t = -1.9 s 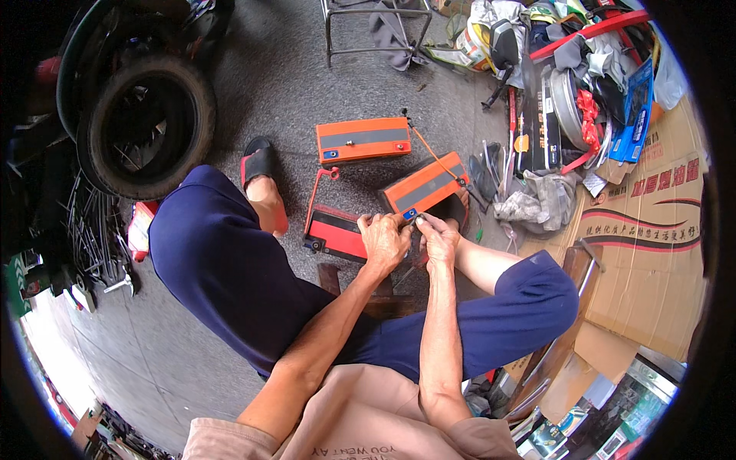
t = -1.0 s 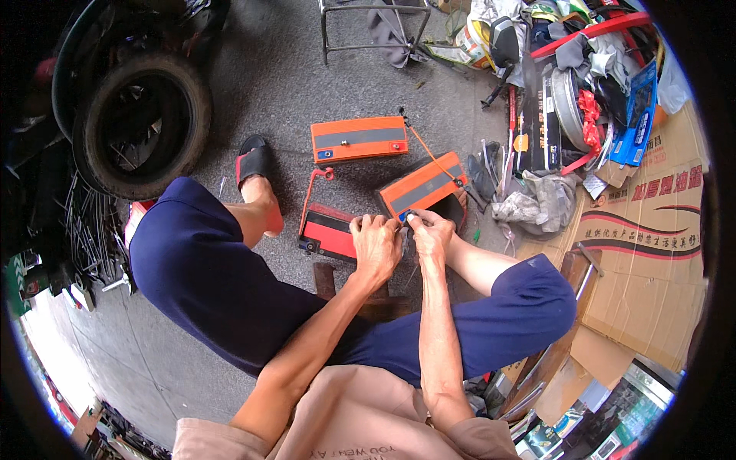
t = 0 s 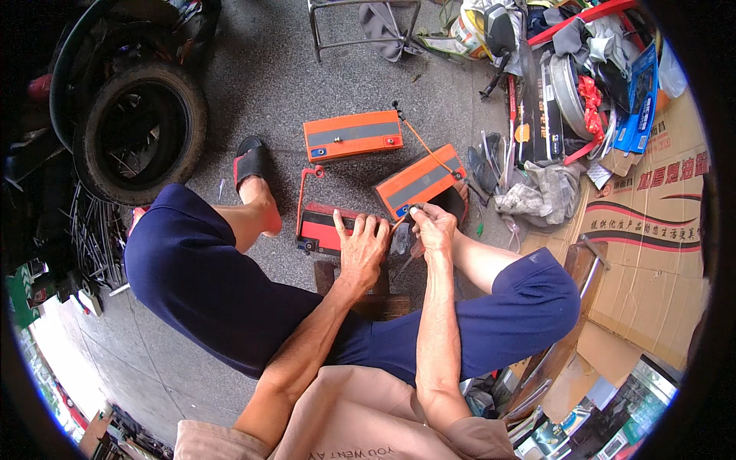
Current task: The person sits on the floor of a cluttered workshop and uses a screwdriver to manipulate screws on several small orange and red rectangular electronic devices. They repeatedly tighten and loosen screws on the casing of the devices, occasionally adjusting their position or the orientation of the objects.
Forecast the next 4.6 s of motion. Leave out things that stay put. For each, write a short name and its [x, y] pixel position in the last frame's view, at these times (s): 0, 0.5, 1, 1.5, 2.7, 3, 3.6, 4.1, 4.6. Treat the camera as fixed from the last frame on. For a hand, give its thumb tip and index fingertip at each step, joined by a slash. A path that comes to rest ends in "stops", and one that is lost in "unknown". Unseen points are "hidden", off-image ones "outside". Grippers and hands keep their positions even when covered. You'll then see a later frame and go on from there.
red-handled screwdriver: [413, 255] [423, 256] [425, 259] [426, 262] [417, 252] [421, 258] [422, 252] [424, 250] [430, 253]
left hand: [373, 251]/[384, 221] [413, 234]/[400, 217] [412, 219]/[398, 222] [409, 220]/[400, 221] [388, 258]/[395, 226] [406, 222]/[401, 219] [412, 221]/[402, 222] [412, 225]/[403, 226] [409, 233]/[406, 229]
right hand: [410, 207]/[411, 204] [411, 205]/[410, 202] [415, 209]/[416, 206] [415, 211]/[415, 210] [413, 210]/[416, 206] [413, 209]/[416, 206] [419, 213]/[418, 208] [421, 216]/[419, 209] [426, 224]/[425, 216]

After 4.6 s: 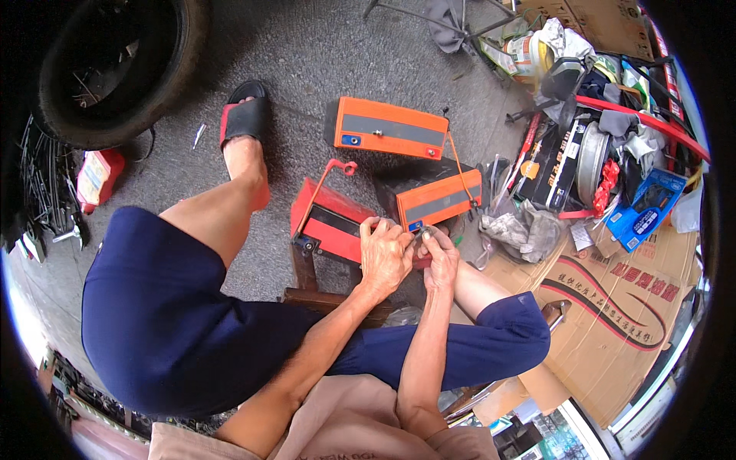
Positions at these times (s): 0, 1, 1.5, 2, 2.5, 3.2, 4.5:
red-handled screwdriver: [420, 263] hidden hidden hidden [405, 267] [490, 307] [484, 279]
left hand: [410, 245]/[409, 240] [416, 243]/[410, 245] [416, 238]/[410, 240] [413, 231]/[405, 232] [408, 228]/[409, 219] [405, 223]/[402, 215] [402, 225]/[405, 214]
right hand: [424, 234]/[423, 225] [426, 238]/[428, 231] [425, 234]/[427, 228] [422, 227]/[427, 223] [413, 216]/[416, 214] [546, 303]/[539, 297] [478, 268]/[507, 262]

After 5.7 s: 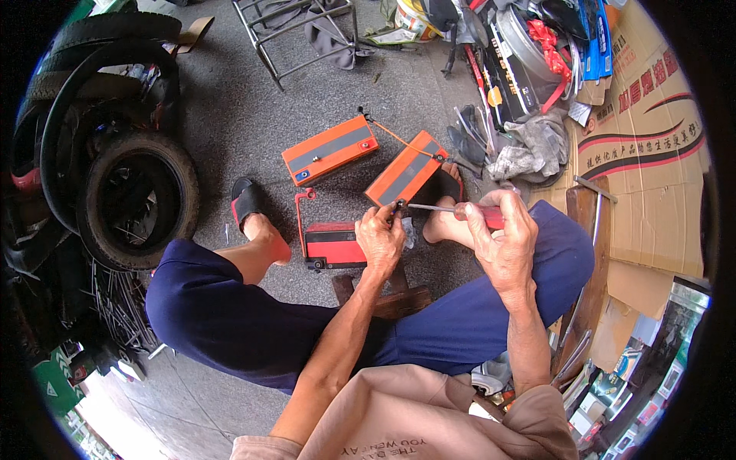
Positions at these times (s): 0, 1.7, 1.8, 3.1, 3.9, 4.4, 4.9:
red-handled screwdriver: [459, 210] [477, 216] [477, 220] [479, 246] [477, 247] stops
right hand: [472, 207]/[487, 205] [500, 218]/[512, 220] [501, 223]/[513, 226] [497, 253]/[511, 254] [493, 252]/[511, 251] stops

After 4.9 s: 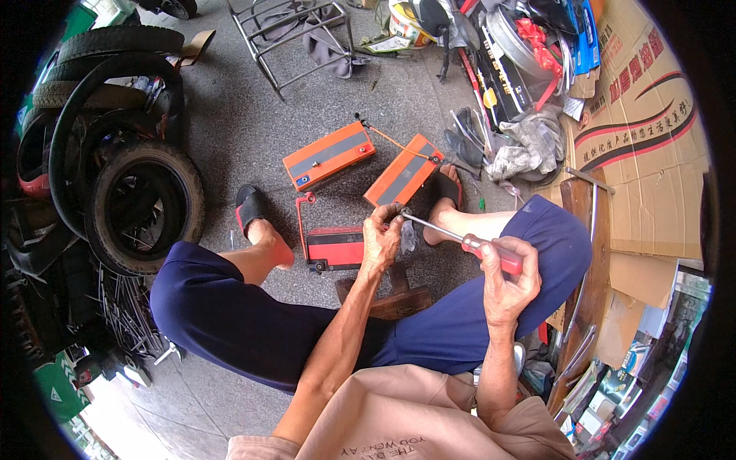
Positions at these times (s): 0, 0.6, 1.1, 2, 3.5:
right hand: [487, 246]/[502, 243] [484, 252]/[498, 250] [462, 265]/[478, 254] [477, 259]/[492, 257] [474, 241]/[488, 232]

